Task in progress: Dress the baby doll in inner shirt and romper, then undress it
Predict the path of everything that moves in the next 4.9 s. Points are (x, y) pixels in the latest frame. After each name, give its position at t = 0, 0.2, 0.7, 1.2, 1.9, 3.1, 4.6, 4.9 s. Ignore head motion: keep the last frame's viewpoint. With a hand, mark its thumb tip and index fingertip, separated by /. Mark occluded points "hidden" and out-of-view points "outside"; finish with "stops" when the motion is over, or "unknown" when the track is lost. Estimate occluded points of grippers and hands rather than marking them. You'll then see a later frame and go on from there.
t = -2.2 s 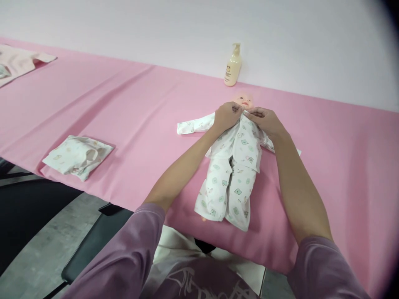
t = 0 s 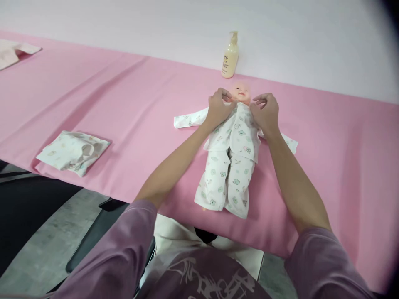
white patterned baby pants: (226, 179) (226, 179) (226, 179) (226, 179) (229, 176) (227, 177) (231, 168) (230, 167)
left hand: (238, 103)/(233, 99) (229, 132)/(224, 123) (208, 153)/(207, 142) (205, 150)/(204, 144) (214, 185)/(212, 177) (194, 209)/(193, 209) (221, 208)/(226, 204) (219, 216)/(225, 208)
right hand: (250, 104)/(254, 102) (240, 138)/(246, 132) (251, 157)/(251, 157) (257, 160)/(263, 155) (224, 203)/(226, 206) (224, 215)/(223, 212) (254, 221)/(252, 212) (252, 222)/(237, 210)

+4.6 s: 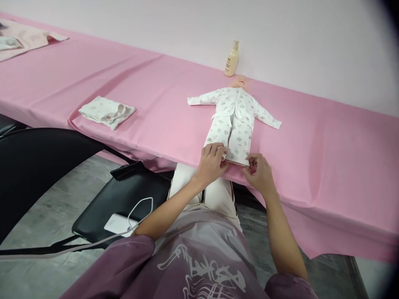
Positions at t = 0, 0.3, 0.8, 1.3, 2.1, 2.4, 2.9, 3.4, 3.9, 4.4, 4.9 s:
left hand: (222, 160)/(227, 155) (221, 164)/(226, 158) (218, 173)/(226, 162) (219, 175)/(225, 162) (241, 105)/(237, 106) (237, 106)/(232, 105) (210, 108)/(205, 99) (200, 105)/(197, 100) (195, 99)/(193, 100) (192, 102)/(187, 102) unknown
right hand: (247, 169)/(246, 159) (246, 168)/(235, 159) (244, 170)/(233, 163) (238, 165)/(244, 169) (241, 113)/(248, 115) (242, 114)/(246, 114) (263, 122)/(266, 118) (269, 121)/(268, 122) (281, 125)/(278, 123) (278, 126)/(279, 128) (280, 123)/(282, 120)

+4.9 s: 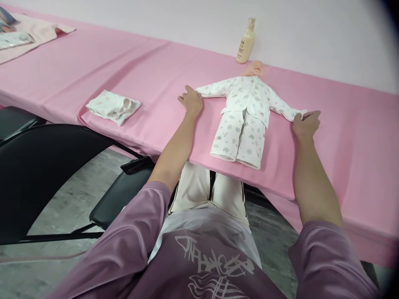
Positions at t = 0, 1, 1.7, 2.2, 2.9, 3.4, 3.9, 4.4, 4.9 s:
right hand: (300, 117)/(303, 113) (300, 118)/(303, 114) (302, 119)/(305, 115) (302, 119)/(305, 115) (301, 120)/(305, 116) (300, 120)/(304, 116) (300, 120)/(304, 116) (303, 119)/(306, 116) (293, 112)/(299, 102)

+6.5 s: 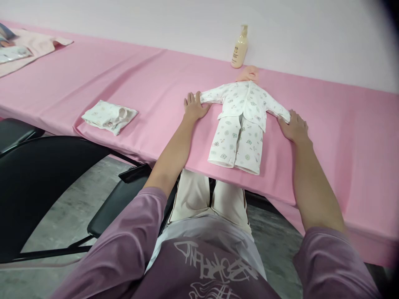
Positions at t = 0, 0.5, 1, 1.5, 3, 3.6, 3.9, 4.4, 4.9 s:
left hand: (211, 104)/(201, 92) (203, 101)/(200, 96) (200, 95)/(196, 91) (197, 90)/(193, 86) (219, 101)/(217, 88) (222, 99)/(221, 92) (223, 103)/(224, 88) (249, 91)/(244, 93) (247, 93)/(239, 100)
right hand: (279, 117)/(290, 111) (281, 118)/(290, 113) (281, 118)/(291, 113) (281, 118)/(288, 115) (270, 115)/(282, 105) (263, 112)/(267, 105) (269, 108)/(270, 95) (242, 98)/(251, 100) (243, 100)/(250, 104)

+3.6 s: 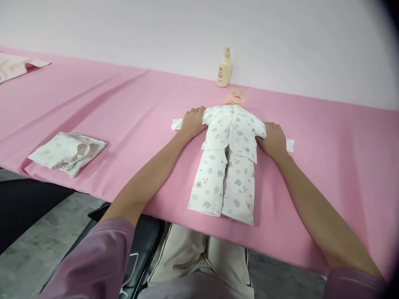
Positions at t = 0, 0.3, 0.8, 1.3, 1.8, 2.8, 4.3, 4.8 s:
left hand: (209, 123)/(207, 115) (210, 127)/(210, 112) (236, 119)/(231, 120) (234, 121)/(226, 127) (234, 125)/(233, 128) (234, 111)/(227, 117) (236, 104)/(228, 111) (234, 106)/(229, 111)
right hand: (254, 136)/(258, 126) (261, 133)/(261, 118) (229, 127)/(239, 128) (229, 131)/(238, 133) (231, 129)/(241, 132) (237, 115)/(241, 121) (237, 107)/(240, 112) (235, 107)/(236, 110)

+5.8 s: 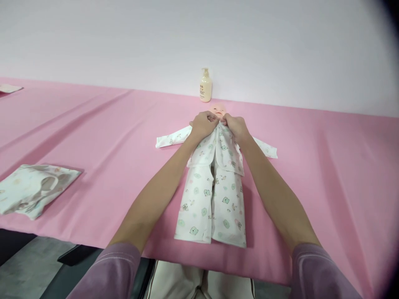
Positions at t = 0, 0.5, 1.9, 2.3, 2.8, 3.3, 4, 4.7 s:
white patterned baby pants: (212, 204) (212, 204) (211, 189) (211, 191) (212, 200) (213, 204) (215, 206) (214, 219)
left hand: (217, 120)/(216, 121) (215, 136)/(211, 130) (211, 137)/(204, 128) (205, 155)/(194, 148) (201, 189)/(192, 167) (204, 222)/(197, 174) (203, 242)/(202, 184) (202, 233)/(196, 209)
right hand: (224, 119)/(224, 124) (223, 131)/(228, 129) (222, 143)/(228, 130) (228, 157)/(239, 150) (228, 193)/(238, 174) (222, 206)/(231, 177) (225, 232)/(224, 184) (223, 238)/(234, 221)

